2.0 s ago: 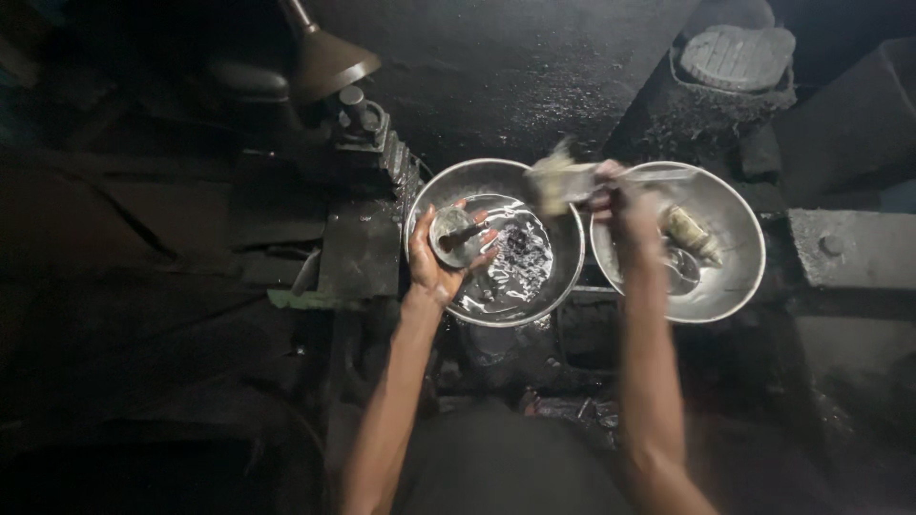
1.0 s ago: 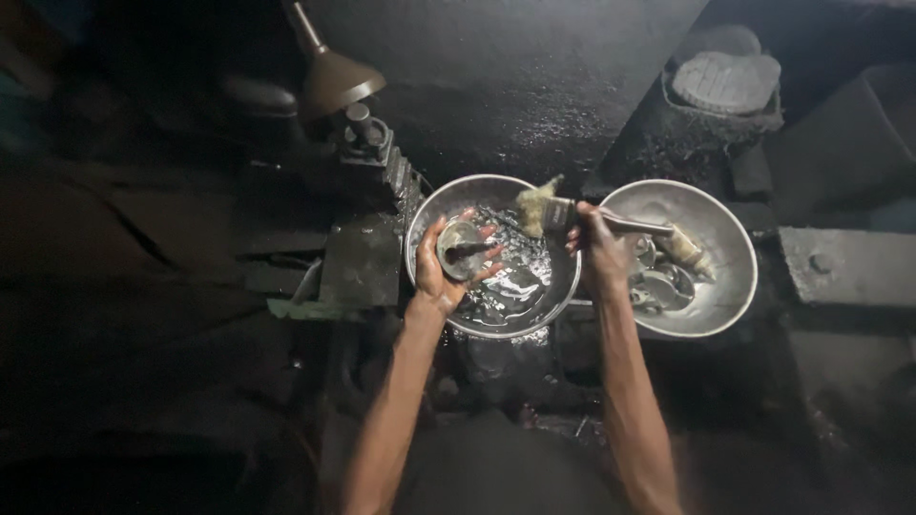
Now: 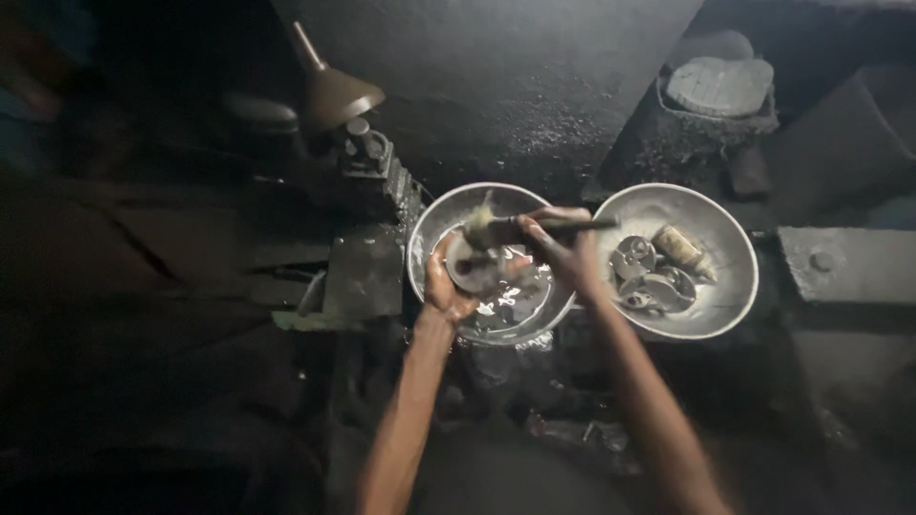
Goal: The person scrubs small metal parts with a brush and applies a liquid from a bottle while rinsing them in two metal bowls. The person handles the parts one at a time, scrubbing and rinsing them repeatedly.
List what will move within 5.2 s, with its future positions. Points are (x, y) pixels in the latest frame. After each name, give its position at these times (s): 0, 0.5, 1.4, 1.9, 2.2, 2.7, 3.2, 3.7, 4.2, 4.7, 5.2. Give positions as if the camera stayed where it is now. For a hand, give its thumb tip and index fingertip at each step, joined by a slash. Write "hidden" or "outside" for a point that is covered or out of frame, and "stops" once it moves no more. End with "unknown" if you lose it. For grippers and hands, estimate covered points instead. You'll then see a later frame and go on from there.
paintbrush with dark handle: (530, 227) (518, 261) (475, 310) (513, 236) (495, 240) (525, 261) (572, 244) (558, 266) (574, 260) (556, 265) (532, 236)
round metal crank disc with shaft: (474, 263) (452, 250) (453, 247) (459, 256) (453, 259) (452, 263) (464, 263) (466, 269) (486, 267) (489, 273) (492, 277)
left hand: (447, 228)/(486, 219) (422, 225)/(455, 197) (418, 235)/(446, 204) (427, 237)/(458, 205) (420, 239)/(454, 216) (460, 260)/(449, 242) (426, 248)/(461, 250) (449, 254)/(461, 248) (437, 254)/(480, 232) stops
right hand: (528, 219)/(526, 221) (525, 247)/(521, 254) (497, 281)/(493, 288) (524, 209)/(522, 213) (509, 225)/(501, 223) (522, 230)/(516, 241) (551, 229)/(544, 238) (548, 260)/(550, 256) (570, 255)/(565, 248) (543, 257)/(551, 265) (527, 232)/(527, 233)

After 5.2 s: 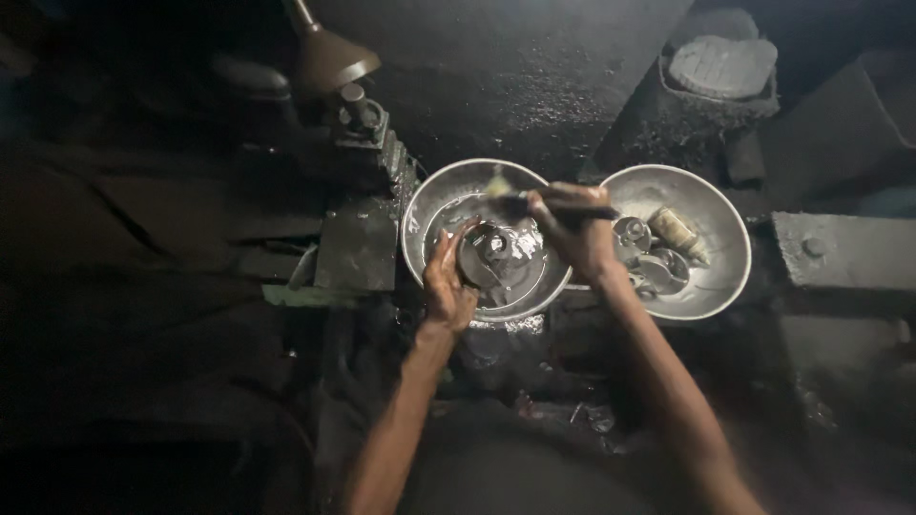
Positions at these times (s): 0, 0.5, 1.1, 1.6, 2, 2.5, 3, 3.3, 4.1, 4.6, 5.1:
paintbrush with dark handle: (544, 206) (561, 219) (524, 218) (540, 240) (557, 223) (478, 228) stops
round metal crank disc with shaft: (485, 255) (467, 250) (475, 267) (477, 259) (475, 254) (484, 261) (490, 257) (490, 258) (487, 261) (491, 254) (490, 275)
beige squeeze bottle with nozzle: (676, 232) (676, 232) (676, 232) (676, 232) (676, 232) (675, 227) (611, 196) (577, 220) (578, 227) (578, 225) (560, 212)
left hand: (434, 230)/(478, 215) (415, 224)/(464, 214) (431, 242)/(464, 231) (422, 232)/(471, 225) (422, 229)/(472, 224) (437, 230)/(484, 231) (445, 223)/(491, 222) (448, 224)/(479, 228) (444, 227)/(471, 227) (466, 253)/(487, 245) (450, 248)/(500, 233)
right hand: (524, 209)/(523, 210) (546, 218)/(546, 216) (506, 207)/(508, 197) (521, 237)/(522, 236) (547, 219)/(550, 223) (673, 235)/(686, 220) (571, 221)/(583, 191) (532, 249)/(542, 216) (536, 242)/(555, 196) (583, 214)/(590, 207) (519, 223)/(542, 196)

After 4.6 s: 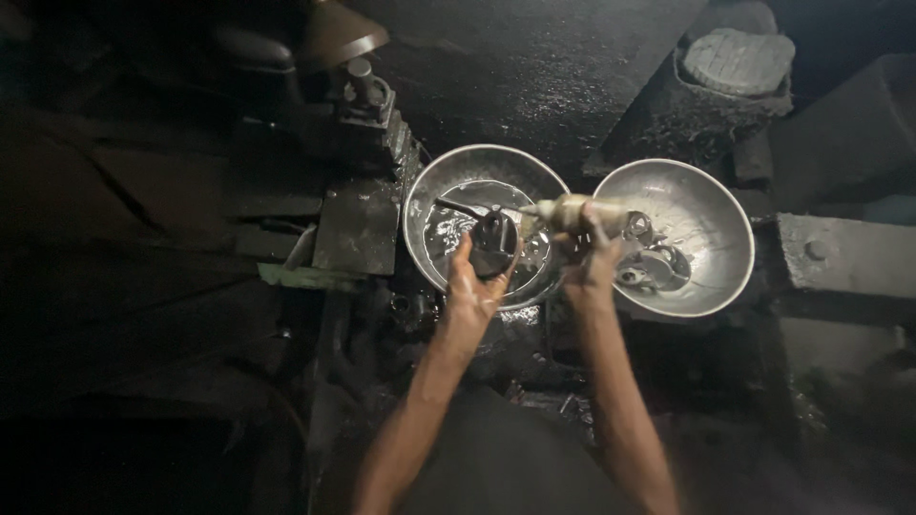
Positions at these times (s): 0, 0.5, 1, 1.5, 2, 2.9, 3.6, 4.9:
round metal crank disc with shaft: (491, 243) (488, 265) (483, 256) (482, 254) (483, 255) stops
beige squeeze bottle with nozzle: (578, 216) (556, 201) (588, 261) (598, 251) (618, 216) (608, 226) (591, 215) (543, 218)
left hand: (465, 241)/(487, 234) (449, 235)/(500, 223) (450, 235)/(481, 213) (448, 233)/(479, 209) (452, 233)/(483, 212) (454, 242)/(480, 225) (450, 244)/(482, 248) (459, 236)/(504, 235)
right hand: (585, 207)/(593, 199) (518, 212)/(544, 185) (554, 248)/(572, 230) (569, 243)/(592, 221) (587, 216)/(652, 193) (576, 234)/(638, 208) (552, 223)/(593, 192) (509, 225)/(546, 190)

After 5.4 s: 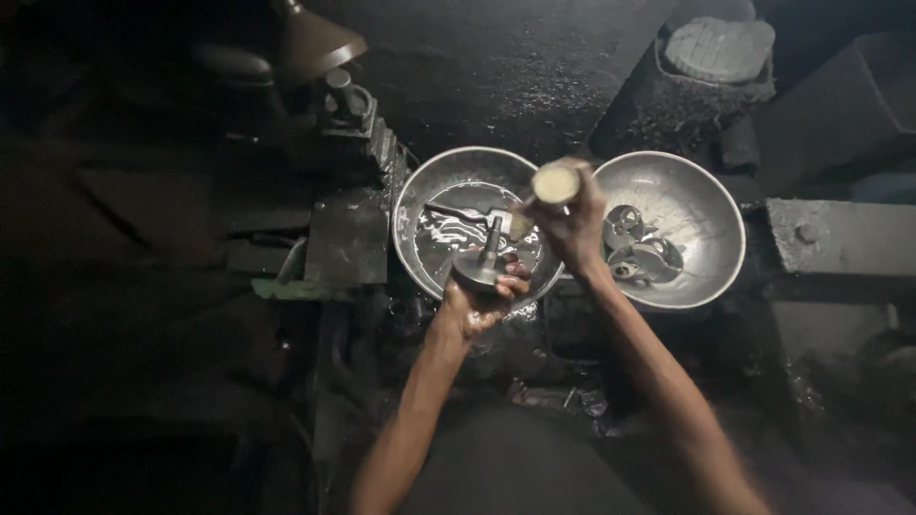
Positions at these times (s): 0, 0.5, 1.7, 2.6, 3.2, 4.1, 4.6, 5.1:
round metal crank disc with shaft: (479, 275) (484, 266) (650, 226) (612, 241) (622, 241) (639, 240) stops
beige squeeze bottle with nozzle: (555, 193) (567, 205) (721, 246) (764, 285) (801, 255) (848, 232) (838, 229) (768, 198)
small metal bearing ring: hidden hidden hidden hidden hidden hidden (658, 240) (595, 246)
left hand: (477, 251)/(506, 260) (450, 248)/(494, 243) (648, 227)/(619, 231) (630, 280)/(664, 258) (641, 245)/(645, 236) (616, 279)/(623, 256) (663, 243)/(664, 238) (602, 232)/(608, 244)
right hand: (516, 213)/(546, 175) (524, 223)/(540, 190) (688, 230)/(738, 220) (739, 278)/(767, 269) (790, 251)/(810, 237) (825, 229)/(852, 217) (812, 222)/(832, 207) (731, 198)/(753, 181)

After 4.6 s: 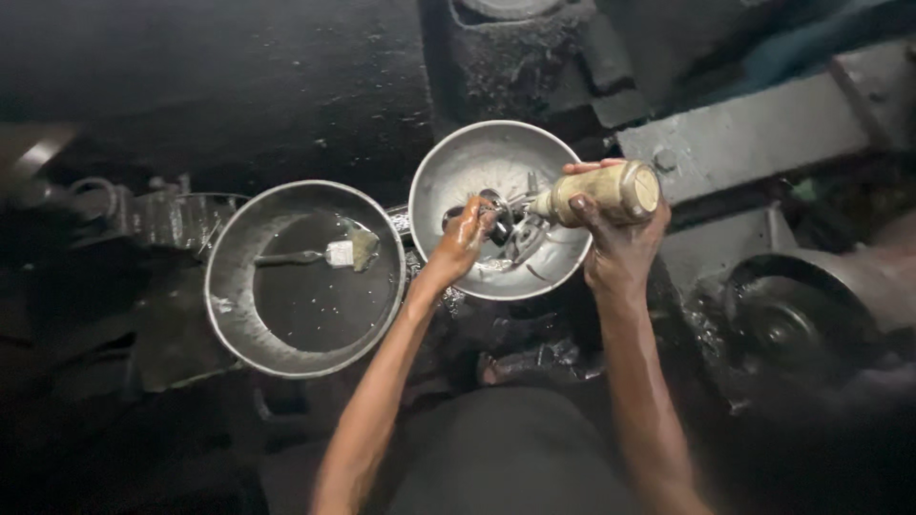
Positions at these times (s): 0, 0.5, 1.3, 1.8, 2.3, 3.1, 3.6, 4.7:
beige squeeze bottle with nozzle: (604, 195) (490, 198) (303, 236) (282, 277) (243, 295) (249, 302) (255, 294) (549, 247)
small metal bearing ring: (487, 215) (421, 243) (310, 280) (299, 286) (299, 285) (311, 283) (310, 290) (463, 243)
left hand: (491, 217)/(493, 210) (422, 227)/(436, 235) (307, 267)/(327, 270) (306, 278)/(311, 266) (302, 279)/(315, 269) (317, 282)/(318, 272) (308, 287)/(323, 281) (467, 242)/(477, 231)
right hand: (568, 198)/(598, 163) (447, 211)/(474, 176) (261, 256)/(285, 220) (235, 289)/(262, 247) (194, 304)/(226, 269) (202, 316)/(227, 279) (206, 310)/(236, 274) (499, 244)/(544, 216)

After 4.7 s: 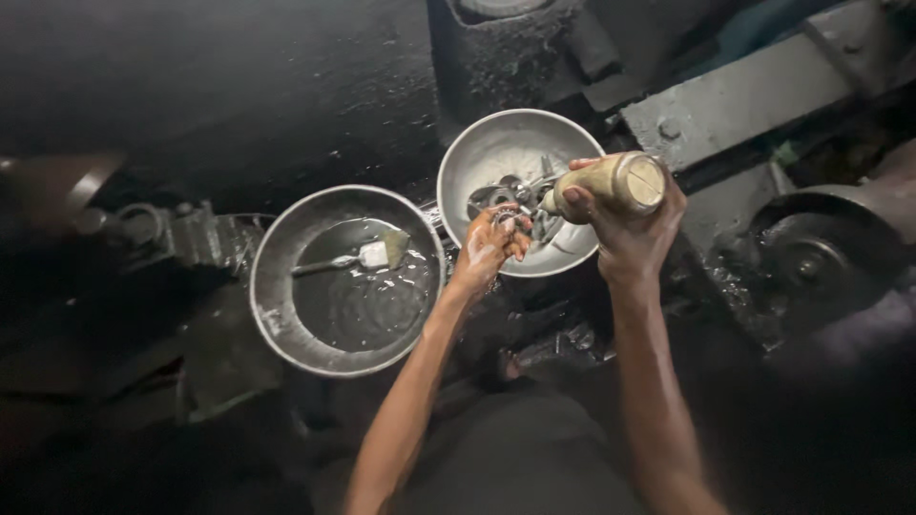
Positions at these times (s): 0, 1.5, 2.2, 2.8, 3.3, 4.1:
beige squeeze bottle with nozzle: (611, 187) (609, 156) (604, 162) (599, 162) stops
left hand: (509, 218)/(516, 209) (508, 209)/(512, 190) (505, 217)/(509, 194) (505, 223)/(505, 198) (509, 216)/(502, 191) (514, 218)/(514, 198)
right hand: (565, 192)/(602, 162) (562, 170)/(593, 141) (558, 175)/(588, 147) (553, 175)/(581, 145) stops

